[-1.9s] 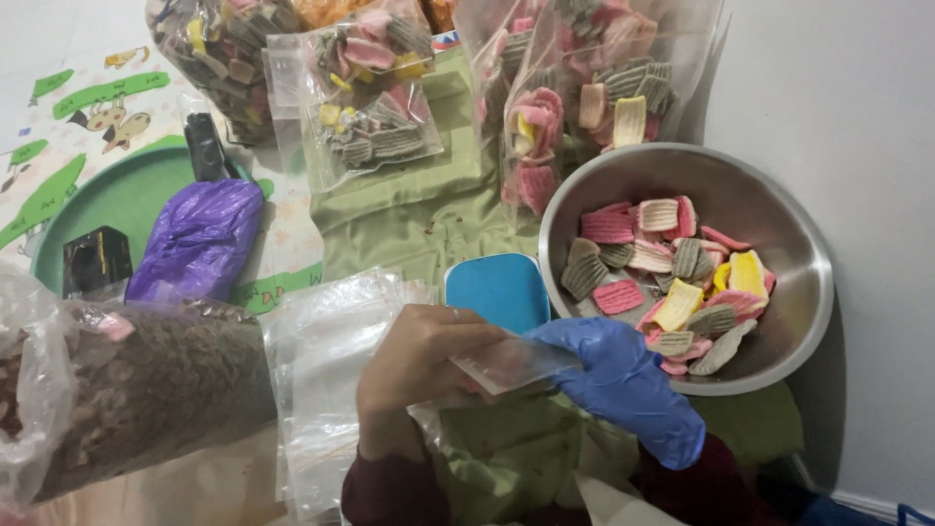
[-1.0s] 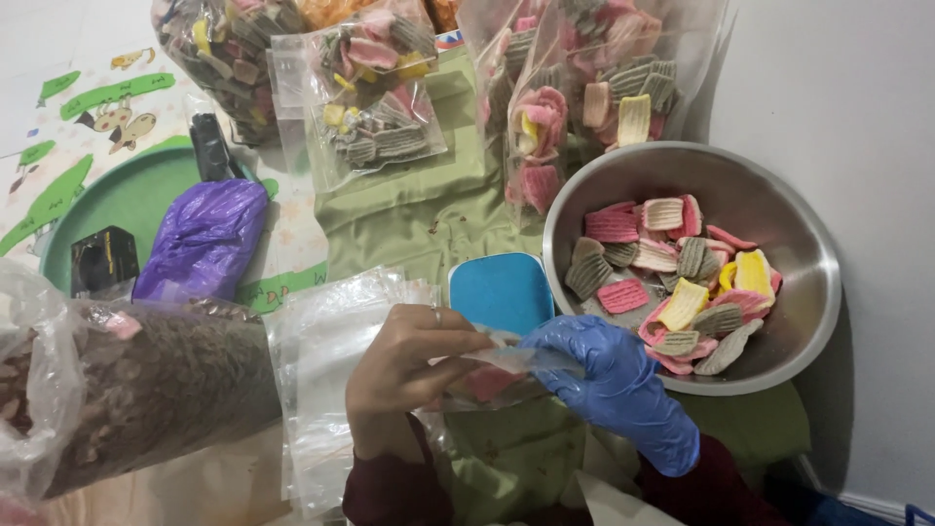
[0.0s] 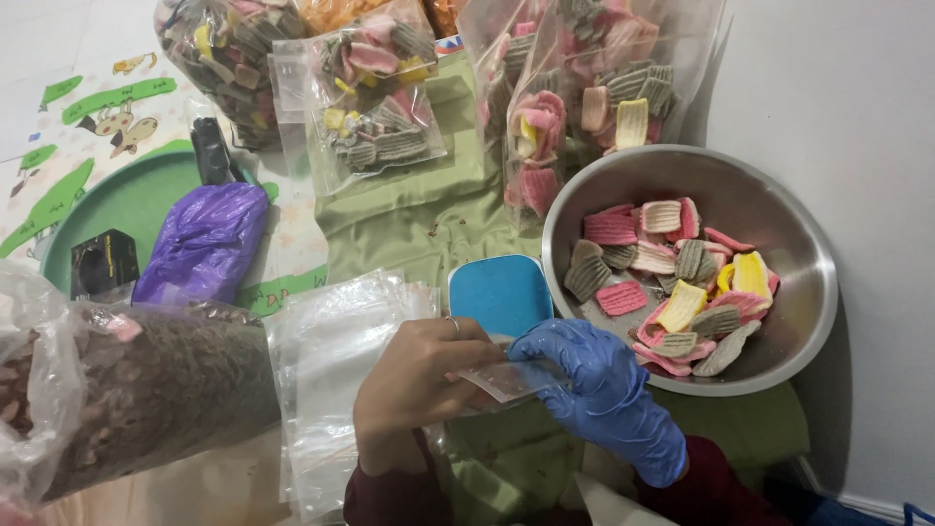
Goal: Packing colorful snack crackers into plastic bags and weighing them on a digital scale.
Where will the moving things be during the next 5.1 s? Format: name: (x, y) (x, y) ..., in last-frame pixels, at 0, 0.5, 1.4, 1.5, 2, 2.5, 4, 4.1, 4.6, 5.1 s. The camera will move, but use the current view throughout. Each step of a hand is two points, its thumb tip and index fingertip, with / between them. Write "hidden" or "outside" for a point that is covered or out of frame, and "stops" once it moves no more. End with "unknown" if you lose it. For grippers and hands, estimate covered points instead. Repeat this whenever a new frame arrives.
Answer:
left hand: (497, 397)/(504, 363) (490, 392)/(505, 360) (498, 394)/(492, 358) (483, 388)/(485, 362) (445, 378)/(480, 371) (478, 375)/(494, 366) (482, 382)/(480, 363) (481, 380)/(478, 361) (481, 379)/(478, 361) (488, 385)/(483, 368)
right hand: (525, 360)/(516, 350) (526, 355)/(515, 342) (539, 358)/(524, 342) (538, 353)/(527, 343) (526, 367)/(511, 354) (520, 362)/(513, 358) (542, 358)/(535, 359) (537, 353)/(533, 354) (528, 363)/(528, 352) (541, 362)/(523, 360)

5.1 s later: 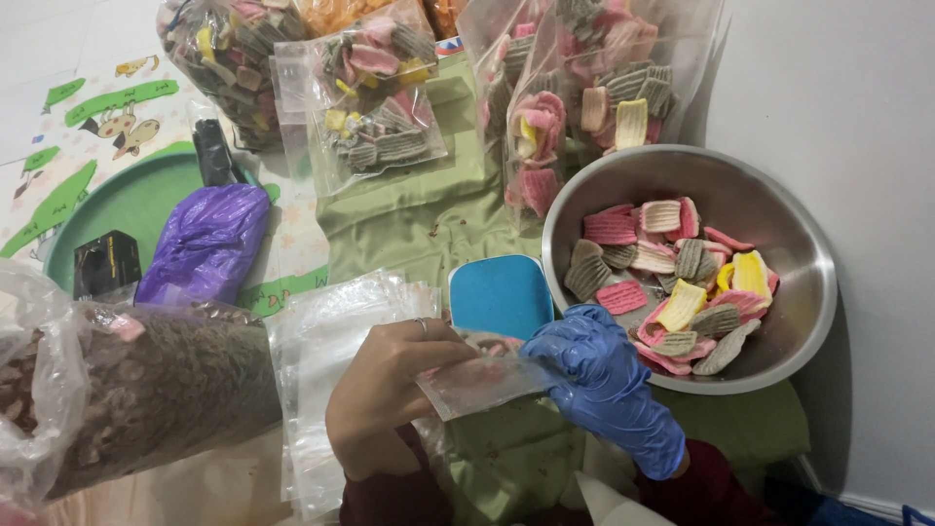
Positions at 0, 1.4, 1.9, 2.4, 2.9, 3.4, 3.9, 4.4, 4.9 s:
left hand: (486, 382)/(480, 365) (486, 397)/(479, 363) (485, 390)/(481, 361) (449, 378)/(473, 354) (439, 366)/(458, 350) (434, 388)/(455, 350) (437, 361)/(461, 349) (446, 371)/(453, 350) (435, 360)/(442, 348)
right hand: (539, 359)/(521, 357) (533, 364)/(522, 351) (537, 360)/(520, 348) (542, 349)/(527, 341) (544, 355)/(536, 349) (536, 354)/(526, 345) (546, 352)/(542, 341) (557, 357)/(536, 348) (556, 345)/(550, 344)

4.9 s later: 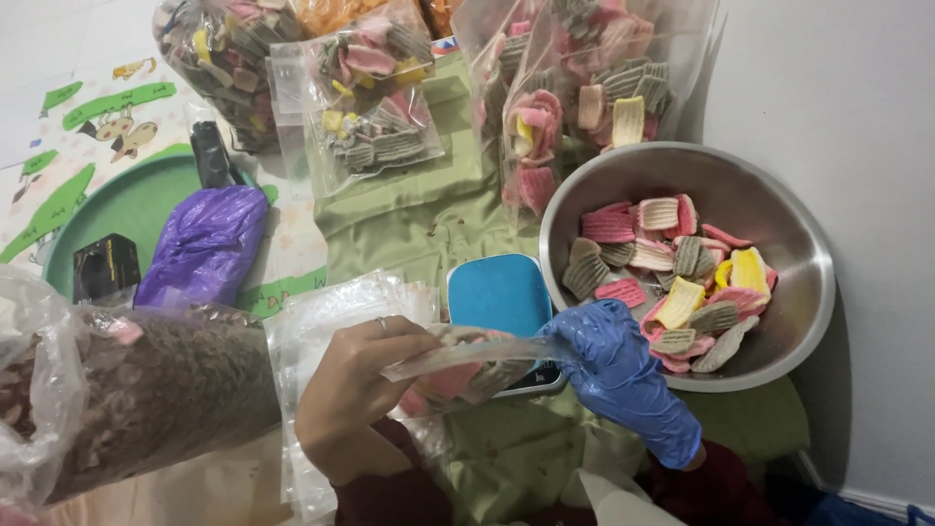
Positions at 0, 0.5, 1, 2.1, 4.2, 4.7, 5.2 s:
left hand: (433, 357)/(440, 345) (412, 357)/(427, 348) (426, 351)/(437, 344) (441, 360)/(456, 342) (486, 380)/(488, 348) (480, 385)/(488, 354) (448, 358)/(458, 339)
right hand: (554, 341)/(548, 340) (557, 339)/(549, 331) (565, 342)/(563, 335) (558, 344)/(567, 291) (542, 355)/(520, 341) (526, 354)/(510, 343) (538, 344)/(525, 327)

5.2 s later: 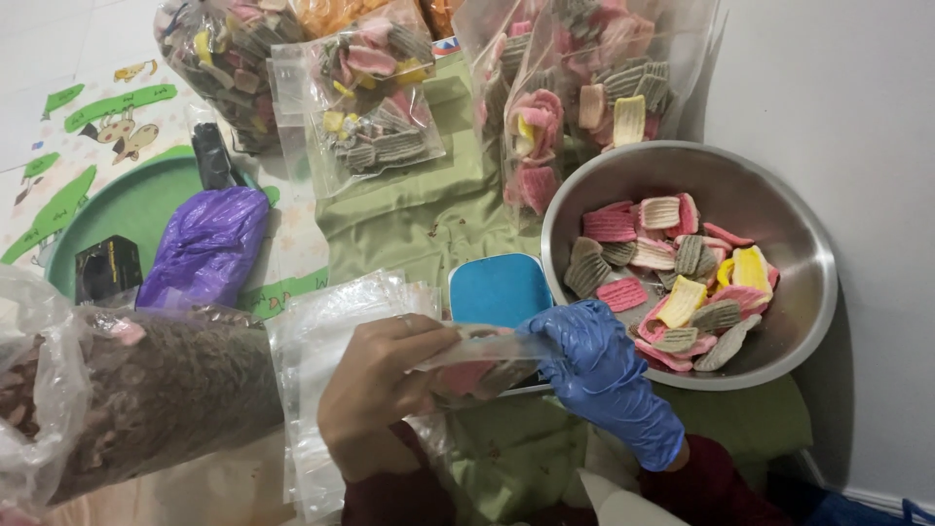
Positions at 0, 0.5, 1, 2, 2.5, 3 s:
clear zip bag of colorful crackers: (479, 362) (457, 367) stops
left hand: (452, 359)/(462, 340) (393, 353)/(394, 342) (387, 350)/(391, 346) (395, 350)/(394, 333) (401, 353)/(409, 332) (408, 358)/(410, 334)
right hand: (542, 345)/(529, 328) (546, 339)/(540, 330) (548, 333)/(541, 324) (537, 334)/(538, 316) (534, 334)/(557, 336) (545, 324)/(555, 325)

